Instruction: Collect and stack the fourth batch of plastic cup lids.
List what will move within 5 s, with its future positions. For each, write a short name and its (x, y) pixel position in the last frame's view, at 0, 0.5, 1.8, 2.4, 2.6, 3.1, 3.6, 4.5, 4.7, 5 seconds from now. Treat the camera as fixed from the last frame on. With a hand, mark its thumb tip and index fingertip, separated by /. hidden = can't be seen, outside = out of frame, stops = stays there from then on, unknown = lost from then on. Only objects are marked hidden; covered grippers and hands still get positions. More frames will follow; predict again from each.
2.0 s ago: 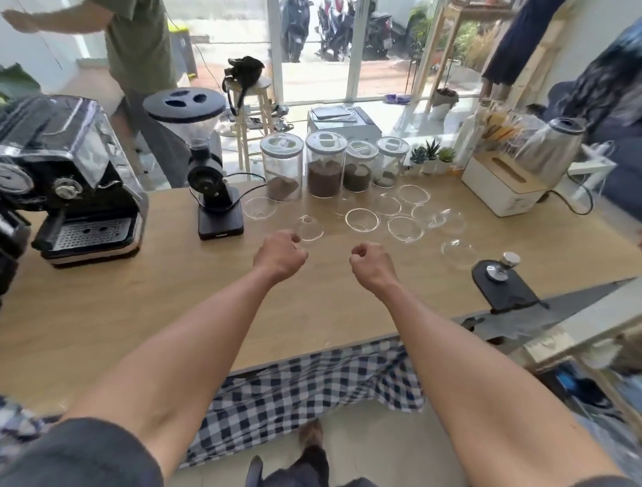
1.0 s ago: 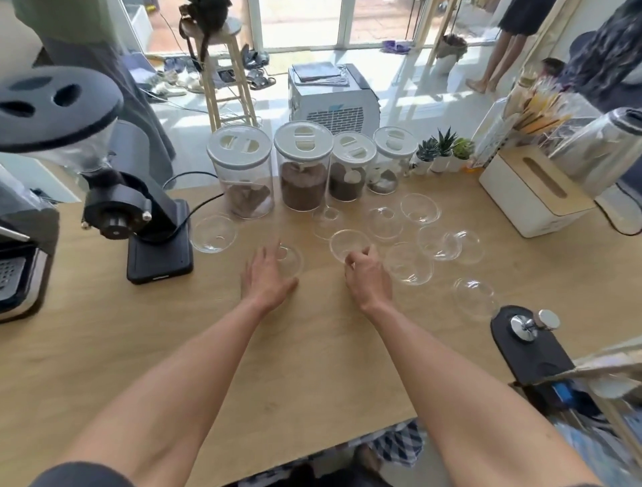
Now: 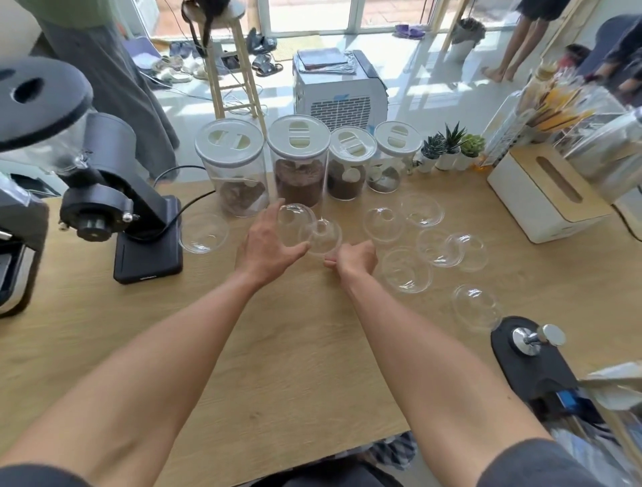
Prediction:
clear plastic dome lid: (295, 224) (328, 235) hidden hidden hidden hidden hidden hidden hidden hidden
clear plastic dome lid: (406, 271) (412, 274) (344, 217) (324, 244) hidden hidden hidden hidden hidden hidden
clear plastic dome lid: (204, 233) (204, 233) (261, 219) (315, 217) (316, 225) (323, 237) hidden hidden hidden hidden
stack of clear dome lids: hidden hidden (322, 247) (322, 247) (322, 247) (322, 249) (324, 244) (325, 247) (322, 248) (301, 264)
left hand: (310, 245)/(281, 200) (337, 255)/(318, 212) (255, 235)/(261, 207) (290, 228)/(295, 221) (293, 237)/(298, 228) (300, 239)/(307, 244) (313, 237)/(310, 233) (308, 240)/(314, 235) (304, 247)/(307, 237) (284, 262)/(287, 254)
right hand: (351, 250)/(348, 248) (374, 257)/(379, 254) (362, 232)/(355, 231) (356, 256)/(352, 254) (368, 247)/(364, 244) (345, 223)/(338, 229) (335, 227)/(339, 235) (340, 231)/(333, 238) (343, 237)/(336, 237) (324, 246)/(319, 246)

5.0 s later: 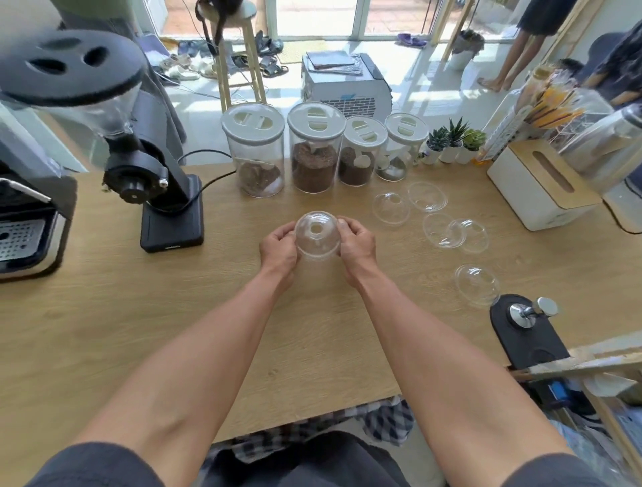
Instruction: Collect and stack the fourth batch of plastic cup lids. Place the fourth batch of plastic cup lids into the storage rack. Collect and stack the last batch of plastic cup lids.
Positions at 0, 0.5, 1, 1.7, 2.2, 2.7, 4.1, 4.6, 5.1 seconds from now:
stack of clear dome lids: (317, 235) (174, 309) outside outside outside outside hidden hidden hidden
left hand: (299, 236)/(301, 229) (139, 308)/(155, 300) outside outside outside outside (98, 320)/(109, 311) (353, 305)/(352, 296) (408, 260)/(406, 252)
right hand: (337, 221)/(331, 222) (209, 279)/(196, 295) outside outside outside outside (216, 311)/(208, 312) (425, 326)/(413, 323) (469, 290)/(461, 287)

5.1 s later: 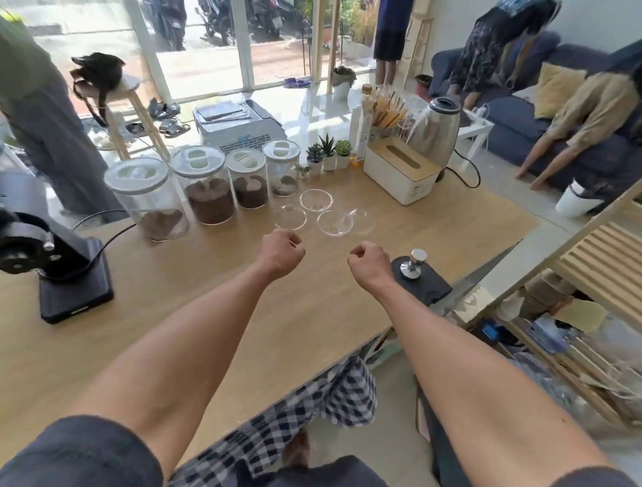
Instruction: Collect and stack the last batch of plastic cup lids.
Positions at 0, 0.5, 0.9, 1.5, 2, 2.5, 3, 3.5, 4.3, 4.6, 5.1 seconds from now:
clear plastic dome lid: (290, 217) (290, 217) (293, 215) (309, 216) (356, 203) (364, 219) hidden hidden hidden hidden hidden
clear plastic dome lid: (334, 223) (334, 223) (333, 221) (359, 206) (364, 219) hidden hidden hidden hidden hidden hidden
clear plastic dome lid: (367, 251) (367, 251) (367, 251) (367, 251) (367, 251) (367, 251) (369, 253) (357, 208) (362, 219) hidden hidden
clear plastic dome lid: (316, 200) (316, 200) (316, 200) (316, 200) (316, 200) (316, 200) (316, 200) (326, 193) (347, 201) (358, 219) hidden
left hand: (300, 249)/(299, 244) (302, 226)/(281, 202) (307, 225)/(284, 197) (326, 223)/(300, 202) (372, 212)/(347, 187) (377, 230)/(358, 202) (323, 213)/(321, 204) (319, 189)/(321, 183) (337, 206)/(337, 201) (351, 224)/(350, 216) (346, 229)/(348, 224)
right hand: (353, 258)/(349, 259) (333, 236)/(334, 224) (337, 236)/(334, 236) (379, 202)/(373, 201) (389, 215)/(383, 219) (395, 207)/(388, 207) (361, 262)/(368, 236) (348, 217)/(362, 194) (381, 202)/(379, 189) (388, 212)/(381, 203) (374, 221)/(368, 220)

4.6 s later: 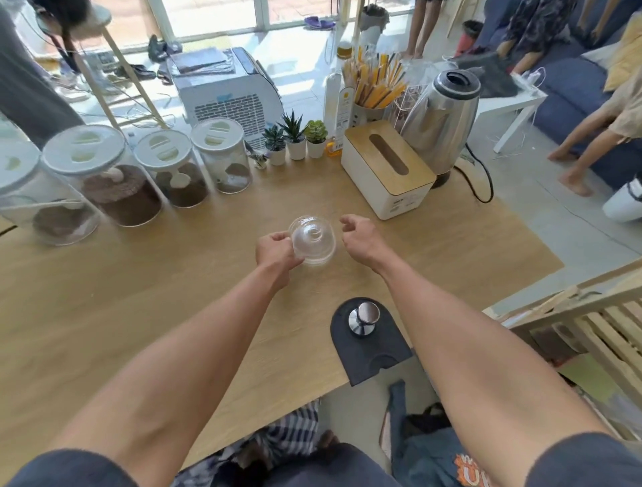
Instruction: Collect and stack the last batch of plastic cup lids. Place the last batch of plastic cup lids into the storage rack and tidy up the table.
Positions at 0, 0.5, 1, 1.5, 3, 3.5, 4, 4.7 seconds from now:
stack of clear dome lids: (314, 244) (311, 245) (304, 242) (156, 282) hidden hidden outside hidden
left hand: (296, 250)/(296, 240) (292, 253)/(296, 246) (282, 255)/(286, 248) (118, 303)/(135, 294) unknown
right hand: (348, 238)/(345, 221) (329, 246)/(323, 243) (325, 225)/(322, 231) (178, 255)/(183, 267) unknown

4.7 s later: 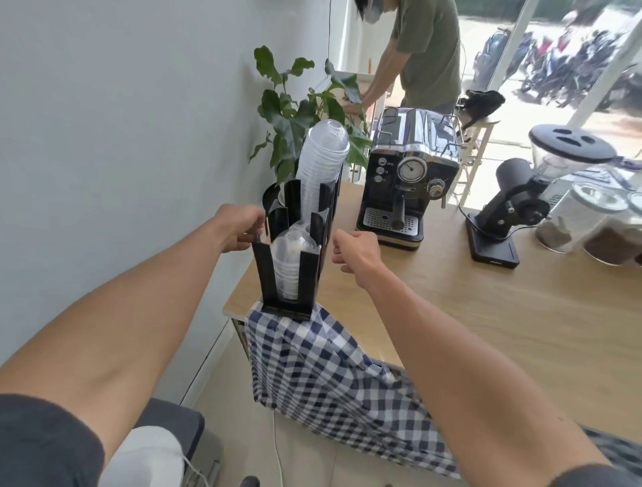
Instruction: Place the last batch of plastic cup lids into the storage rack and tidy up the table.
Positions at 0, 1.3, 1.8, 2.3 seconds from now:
left hand: (263, 225)/(262, 226) (613, 320)/(583, 298) (629, 361)/(594, 332) (616, 366)/(577, 328)
right hand: (336, 241)/(333, 247) outside outside outside

